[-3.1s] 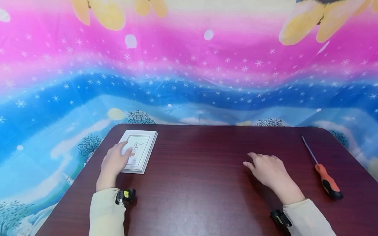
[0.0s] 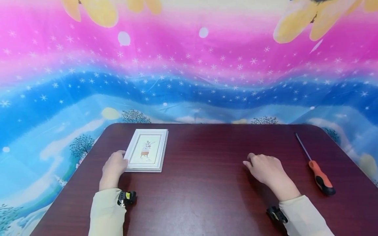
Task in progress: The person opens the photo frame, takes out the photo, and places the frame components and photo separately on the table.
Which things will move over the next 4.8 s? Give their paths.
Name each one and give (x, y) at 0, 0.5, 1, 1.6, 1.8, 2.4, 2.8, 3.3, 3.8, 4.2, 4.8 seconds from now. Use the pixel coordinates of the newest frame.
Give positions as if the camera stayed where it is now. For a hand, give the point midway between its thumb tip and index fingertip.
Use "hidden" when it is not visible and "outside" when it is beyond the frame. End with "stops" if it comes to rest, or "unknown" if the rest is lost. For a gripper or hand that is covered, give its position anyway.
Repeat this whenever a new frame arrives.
white photo frame: (146, 149) (152, 149) (156, 149) (160, 147) (161, 148) (174, 147) (180, 147) (186, 147) (194, 147) (202, 147) (208, 147)
left hand: (126, 157) (131, 157) (137, 156) (141, 154) (142, 155) (155, 155) (161, 154) (168, 154) (178, 154) (186, 155) (192, 153)

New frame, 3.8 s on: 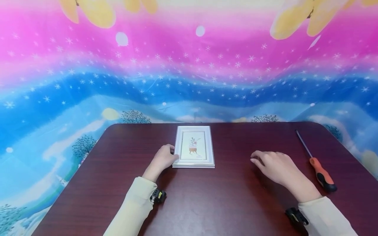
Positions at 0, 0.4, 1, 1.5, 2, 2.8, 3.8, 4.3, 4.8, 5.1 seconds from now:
white photo frame: (194, 146) (201, 146) (207, 146) (207, 146) (207, 146) (207, 146) (207, 144) (208, 141) (207, 138) (208, 138)
left hand: (177, 153) (185, 153) (192, 152) (191, 149) (190, 140) (191, 137) (195, 131) (197, 122) (203, 116) (203, 116)

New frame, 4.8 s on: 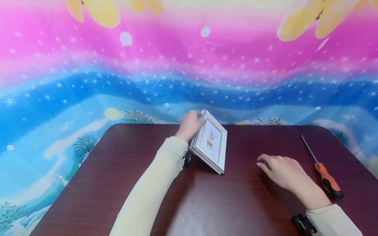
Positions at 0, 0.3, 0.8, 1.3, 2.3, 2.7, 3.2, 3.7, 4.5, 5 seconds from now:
white photo frame: (210, 140) (211, 140) (208, 137) (205, 135) (212, 136) (216, 137) (226, 139) (214, 146) (214, 151) (213, 152)
left hand: (206, 117) (206, 118) (210, 114) (213, 112) (216, 124) (219, 132) (226, 146) (225, 157) (223, 167) (222, 168)

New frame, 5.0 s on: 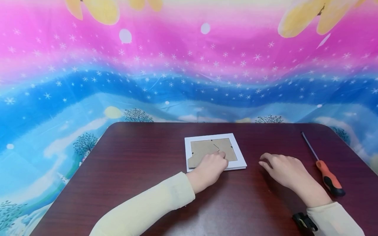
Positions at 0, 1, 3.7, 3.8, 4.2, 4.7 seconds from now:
orange and black screwdriver: (320, 164) (320, 164) hidden hidden hidden (318, 146)
left hand: (222, 167) (207, 155) (194, 161) (194, 160) unknown
right hand: (262, 164) (274, 158) unknown

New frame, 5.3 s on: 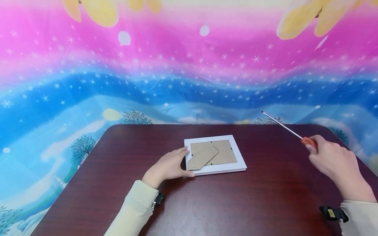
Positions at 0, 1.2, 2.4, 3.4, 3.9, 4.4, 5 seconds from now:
orange and black screwdriver: (305, 140) (266, 151) (242, 147) (236, 140) (230, 137) (214, 135) (215, 135)
right hand: (314, 145) (271, 153) (246, 150) (239, 144) (235, 138) (224, 128) (226, 129)

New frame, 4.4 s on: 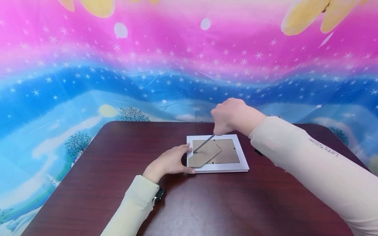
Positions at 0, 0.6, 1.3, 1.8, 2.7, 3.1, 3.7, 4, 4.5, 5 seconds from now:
white photo frame: (216, 152) (216, 153) (216, 153) (217, 153) (217, 153) (217, 153) (205, 159) (199, 163) (212, 154) (217, 152)
orange and black screwdriver: (214, 134) (215, 134) (230, 134) (227, 133) (214, 135) (203, 138) (203, 113) (197, 117) (199, 141) (223, 134)
right hand: (224, 127) (226, 128) (235, 137) (233, 136) (223, 129) (208, 129) (195, 133) (197, 132) (207, 132) (232, 132)

